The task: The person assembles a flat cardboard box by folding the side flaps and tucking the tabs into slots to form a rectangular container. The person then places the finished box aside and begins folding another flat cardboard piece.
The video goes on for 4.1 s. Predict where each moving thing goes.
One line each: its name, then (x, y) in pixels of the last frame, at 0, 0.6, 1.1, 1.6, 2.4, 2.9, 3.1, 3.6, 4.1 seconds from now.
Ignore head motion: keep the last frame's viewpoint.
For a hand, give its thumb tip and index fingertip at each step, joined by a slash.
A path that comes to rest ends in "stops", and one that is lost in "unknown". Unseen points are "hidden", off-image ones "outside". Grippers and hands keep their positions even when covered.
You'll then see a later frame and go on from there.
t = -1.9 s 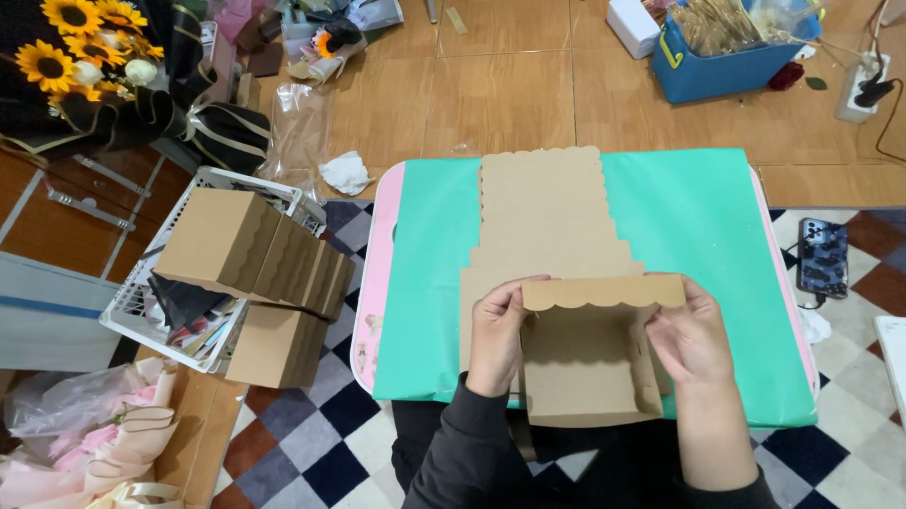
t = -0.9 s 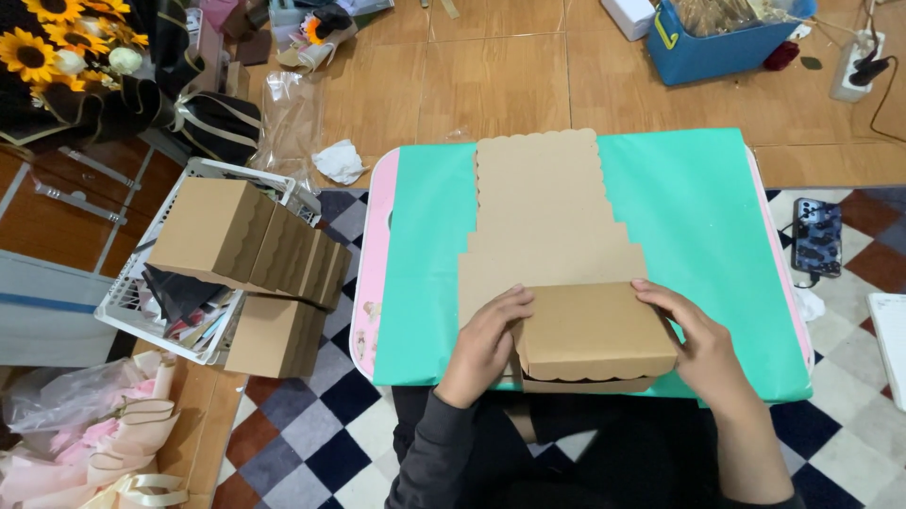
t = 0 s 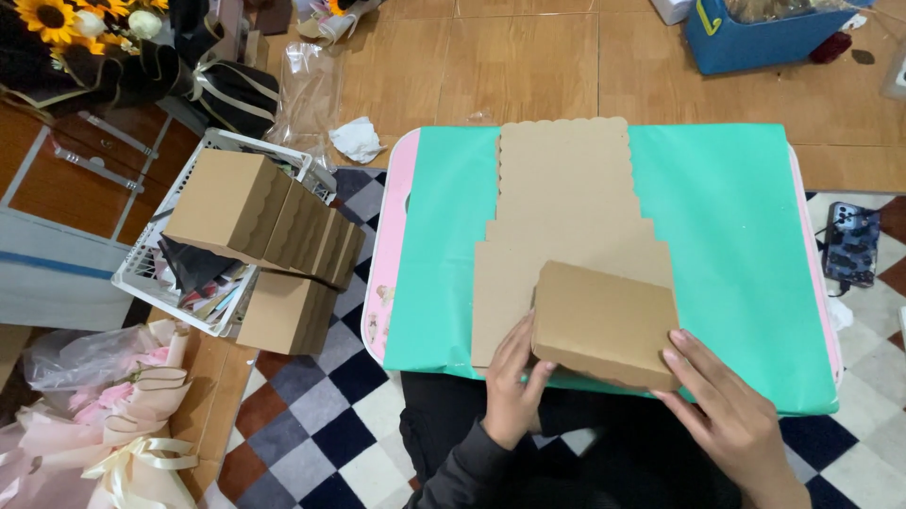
brown cardboard box with scalloped lid: (604, 325) (607, 313) (598, 313) (596, 307) (603, 309) (602, 311) (600, 310) (612, 329) (612, 329)
left hand: (551, 360)/(539, 320) (543, 319)/(535, 297) (588, 378)/(495, 319) (605, 382)/(543, 309) (532, 304)/(529, 287) (523, 301)/(525, 293) (498, 284)/(505, 270) (576, 326)/(548, 279) (571, 320)/(546, 269)
right hand: (660, 387)/(667, 351) (664, 377)/(658, 354) (610, 387)/(614, 363) (600, 383)/(602, 366) (604, 384)/(610, 369) (606, 388)/(604, 370) (605, 387)/(599, 369) (660, 375)/(707, 326) (652, 352)/(688, 310)

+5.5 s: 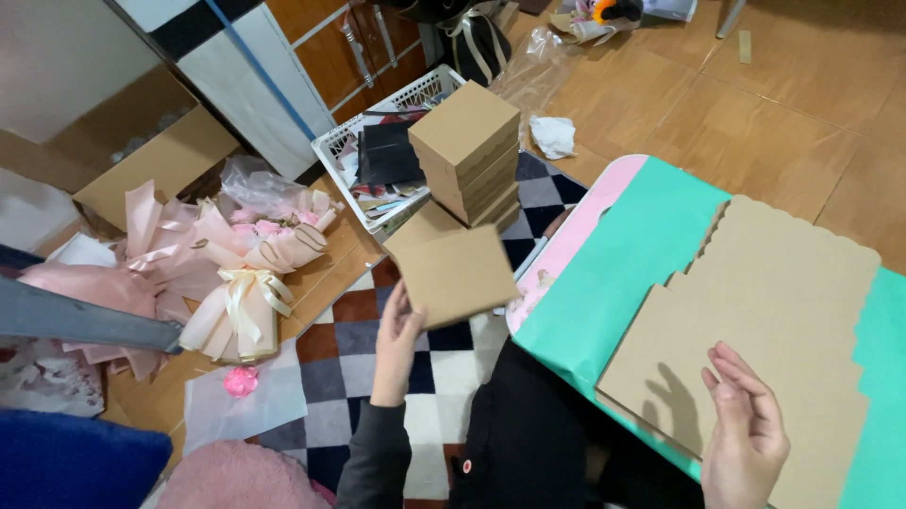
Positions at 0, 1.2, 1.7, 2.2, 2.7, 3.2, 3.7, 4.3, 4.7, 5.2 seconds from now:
brown cardboard box with scalloped lid: (457, 276) (417, 219) (421, 237) stops
flat scalloped cardboard box blank: (757, 346) (757, 346) (757, 346) (757, 346) (755, 348) (761, 353) (752, 358) (760, 364) (765, 377) (767, 392)
left hand: (421, 309)/(405, 281) (397, 243)/(387, 243) (444, 257)/(377, 266) (440, 292)/(395, 293) (666, 424)/(690, 363) (684, 392)/(698, 337) (690, 389)/(687, 335) (747, 423)/(757, 431) (750, 431)/(746, 442) (734, 437)/(709, 446)
right hand: (722, 385)/(719, 369) (578, 382)/(565, 373) (589, 389)/(577, 372) (723, 494)/(745, 436) (784, 474)/(774, 457) (806, 444)/(824, 440) (747, 446)/(771, 402) (773, 438)/(766, 437) (796, 457)/(778, 455) (817, 494)/(805, 498)

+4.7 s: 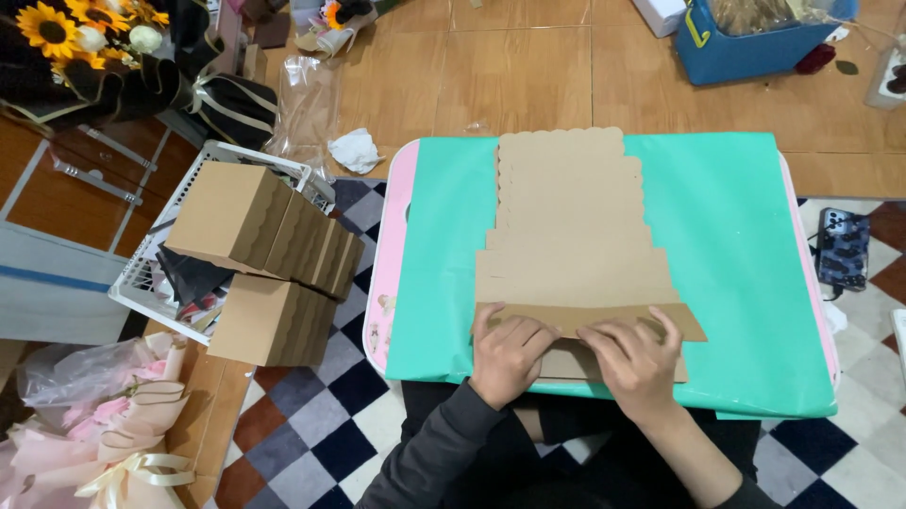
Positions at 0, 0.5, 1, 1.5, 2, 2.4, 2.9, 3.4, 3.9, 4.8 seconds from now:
flat scalloped cardboard box blank: (573, 266) (582, 276) (581, 280) (583, 279) (580, 284) (571, 283) (571, 273) (562, 271) (567, 265) (566, 255)
left hand: (552, 330)/(558, 340) (546, 342)/(535, 361) (548, 351)/(532, 367) (520, 381)/(493, 302) (475, 358)/(479, 364) (472, 340)/(466, 330) (497, 309)/(473, 301) (499, 313)/(492, 281) (571, 375)/(562, 319) (531, 362)/(522, 311)
right hand: (592, 329)/(581, 335) (624, 344)/(619, 352) (625, 356)/(622, 360) (643, 388)/(673, 323) (676, 395)/(678, 382) (673, 366)/(681, 341) (646, 277)/(666, 295) (621, 280)/(662, 291) (593, 316)/(588, 314) (600, 330)/(613, 309)

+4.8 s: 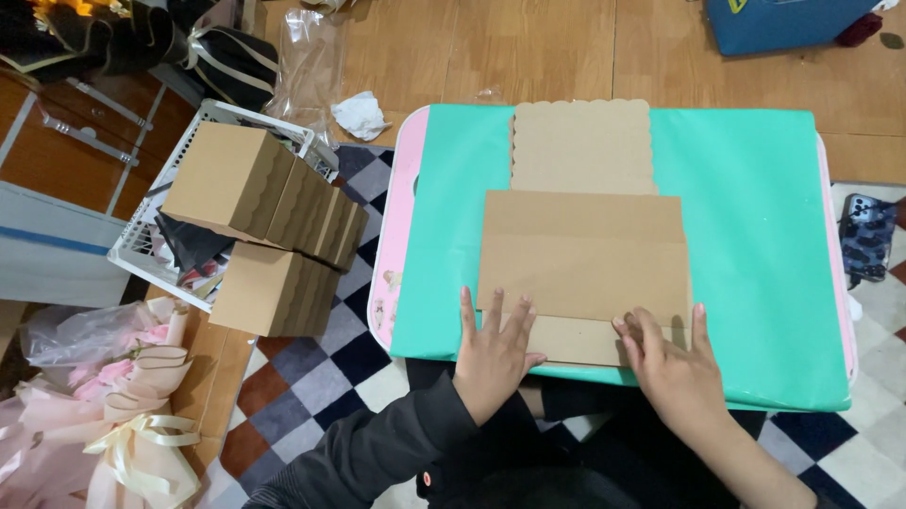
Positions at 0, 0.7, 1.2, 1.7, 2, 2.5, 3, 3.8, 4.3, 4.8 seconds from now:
flat scalloped cardboard box blank: (583, 246) (590, 246) (611, 253) (601, 271) (597, 260) (607, 279) (608, 309) (601, 321) (592, 334) (589, 342)
left hand: (544, 362)/(536, 308) (479, 306)/(456, 268) (507, 304)/(510, 283) (475, 281)/(488, 261) (537, 251)/(502, 203) (546, 235)/(531, 233) (522, 229)/(555, 229) (578, 256)/(569, 255) (576, 246)/(567, 253) (573, 250)/(562, 259)
right hand: (622, 335)/(638, 313) (691, 323)/(712, 296) (720, 319)/(753, 284) (731, 281)/(720, 271) (645, 243)/(674, 206) (663, 248)/(671, 229) (659, 255)/(648, 244) (600, 255)/(599, 245) (587, 251)/(598, 252) (609, 253)/(615, 258)

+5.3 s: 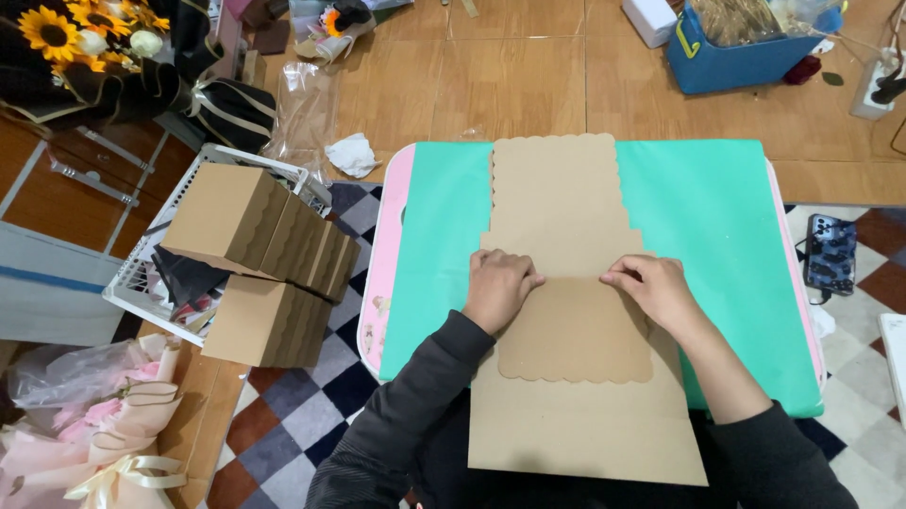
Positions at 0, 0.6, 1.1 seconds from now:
left hand: (543, 283)/(527, 273) (547, 374)/(557, 322) (536, 240)/(543, 228)
right hand: (601, 279)/(608, 277) (612, 365)/(595, 326) (602, 235)/(599, 218)

